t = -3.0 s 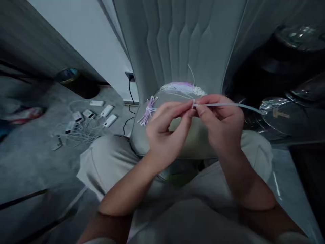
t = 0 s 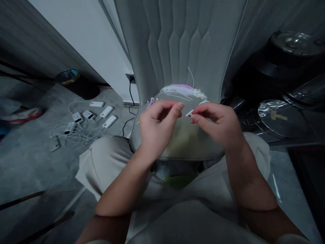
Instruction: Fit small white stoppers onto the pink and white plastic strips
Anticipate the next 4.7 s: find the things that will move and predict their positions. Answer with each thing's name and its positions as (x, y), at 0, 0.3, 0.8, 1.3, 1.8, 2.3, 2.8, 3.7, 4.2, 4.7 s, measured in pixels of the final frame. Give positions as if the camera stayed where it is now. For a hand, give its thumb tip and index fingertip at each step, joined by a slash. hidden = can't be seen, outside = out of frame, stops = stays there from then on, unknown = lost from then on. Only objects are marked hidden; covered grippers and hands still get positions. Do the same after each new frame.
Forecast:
white plastic strip with T-shaped end: (196, 126) (196, 135) (196, 131) (217, 113) (216, 112) (216, 111) (215, 112) (220, 114) (218, 108) (221, 118)
left hand: (184, 106)/(182, 110) (185, 109)/(188, 103) (196, 116)/(192, 116) (182, 105)/(184, 106) (172, 97)/(179, 102) (172, 98)/(179, 103) (171, 98)/(180, 103) (174, 99)/(181, 105) (175, 100)/(182, 106) (188, 109)/(190, 113)
right hand: (191, 116)/(188, 117) (194, 112)/(193, 112) (191, 115)/(192, 115) (214, 100)/(218, 100) (215, 110)/(214, 110) (214, 110)/(214, 111) (213, 112)/(212, 113) (215, 107)/(217, 106) (215, 108)/(214, 107) (221, 106)/(218, 113)

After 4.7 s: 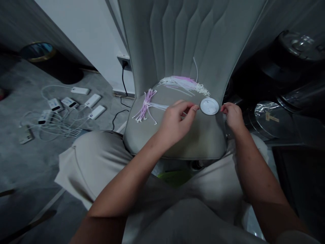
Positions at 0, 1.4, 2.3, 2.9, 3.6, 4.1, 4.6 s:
white plastic strip with T-shaped end: (224, 118) (218, 111) (206, 116) (203, 126) (221, 115) (217, 113) (223, 110)
left hand: (199, 107)/(198, 112) (199, 108)/(200, 113) (202, 118)/(202, 114) (199, 118)/(199, 120) (174, 85)/(172, 86) (175, 89)/(175, 88) (197, 95)/(195, 100)
right hand: (225, 105)/(222, 112) (215, 108)/(214, 109) (206, 113)/(205, 112) (203, 117)/(202, 118) (222, 102)/(221, 105) (217, 103)/(218, 105) (223, 103)/(225, 104)

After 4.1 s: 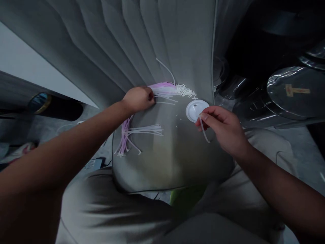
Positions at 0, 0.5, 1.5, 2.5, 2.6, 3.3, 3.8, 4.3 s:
left hand: (154, 101)/(154, 100) (162, 122)/(165, 125) unknown
right hand: (200, 115)/(201, 118) (201, 123)/(204, 127) unknown

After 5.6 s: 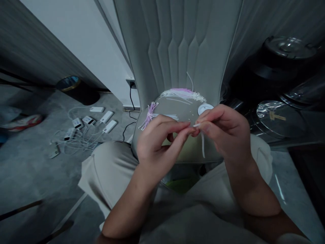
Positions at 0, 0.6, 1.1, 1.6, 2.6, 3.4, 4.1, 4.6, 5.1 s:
white plastic strip with T-shaped end: (203, 142) (192, 139) (200, 146) (194, 143) (203, 139) (210, 137) (198, 122) (198, 123) (203, 118)
pink plastic strip: (191, 127) (187, 140) (183, 122) (190, 125) (189, 121) (192, 121) (192, 124) (192, 125) (190, 123)
left hand: (190, 131)/(191, 127) (180, 121)/(179, 120) (159, 112)/(162, 115) (186, 123)/(190, 123) (188, 119)/(192, 128) (190, 127)/(197, 129) (190, 129)/(198, 128) (191, 130)/(199, 128) (188, 127)/(194, 122)
right hand: (199, 124)/(202, 126) (190, 131)/(192, 132) (188, 132)/(193, 132) (191, 129)/(194, 129) (194, 116)/(196, 118) (200, 116)/(199, 119) (198, 121)/(198, 122) (197, 123)/(197, 122) (195, 122)/(194, 120)

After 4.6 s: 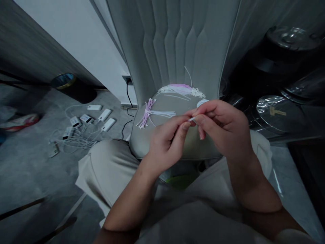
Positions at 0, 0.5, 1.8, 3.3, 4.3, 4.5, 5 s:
white plastic strip with T-shaped end: (194, 119) (200, 114) (197, 119) (189, 124) (191, 121) stops
pink plastic strip: (188, 121) (186, 119) hidden hidden (177, 122) stops
left hand: (188, 127)/(196, 124) (185, 124)/(191, 118) (183, 128)/(191, 133) (187, 129)/(189, 135) (186, 128)/(193, 119) (187, 127)/(192, 117) (188, 128)/(188, 126)
right hand: (194, 119)/(194, 118) (192, 118)/(191, 117) (198, 113)/(201, 134) (187, 122)/(198, 136) (192, 117)/(202, 133) (193, 117)/(202, 133) (187, 124)/(204, 136)

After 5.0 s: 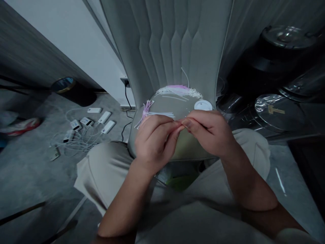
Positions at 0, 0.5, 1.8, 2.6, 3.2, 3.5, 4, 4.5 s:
white plastic strip with T-shaped end: (185, 121) (183, 119) (182, 118) (202, 124) (201, 136) (205, 132) (206, 135) (188, 119)
pink plastic strip: (170, 123) (170, 124) (177, 120) (182, 106) (185, 118) (193, 112) (188, 120) (186, 123)
left hand: (182, 128)/(182, 127) (187, 126)/(179, 122) (180, 122)/(183, 121) (162, 111)/(161, 112) (175, 115)/(171, 113) (122, 98)/(127, 103) (181, 124)/(184, 121) (184, 130)/(188, 130)
right hand: (180, 125)/(198, 136) (183, 115)/(193, 132) (183, 111)/(191, 130) (202, 92)/(190, 113) (191, 101)/(187, 121) (199, 95)/(196, 116) (188, 108)/(191, 128) (184, 113)/(191, 130)

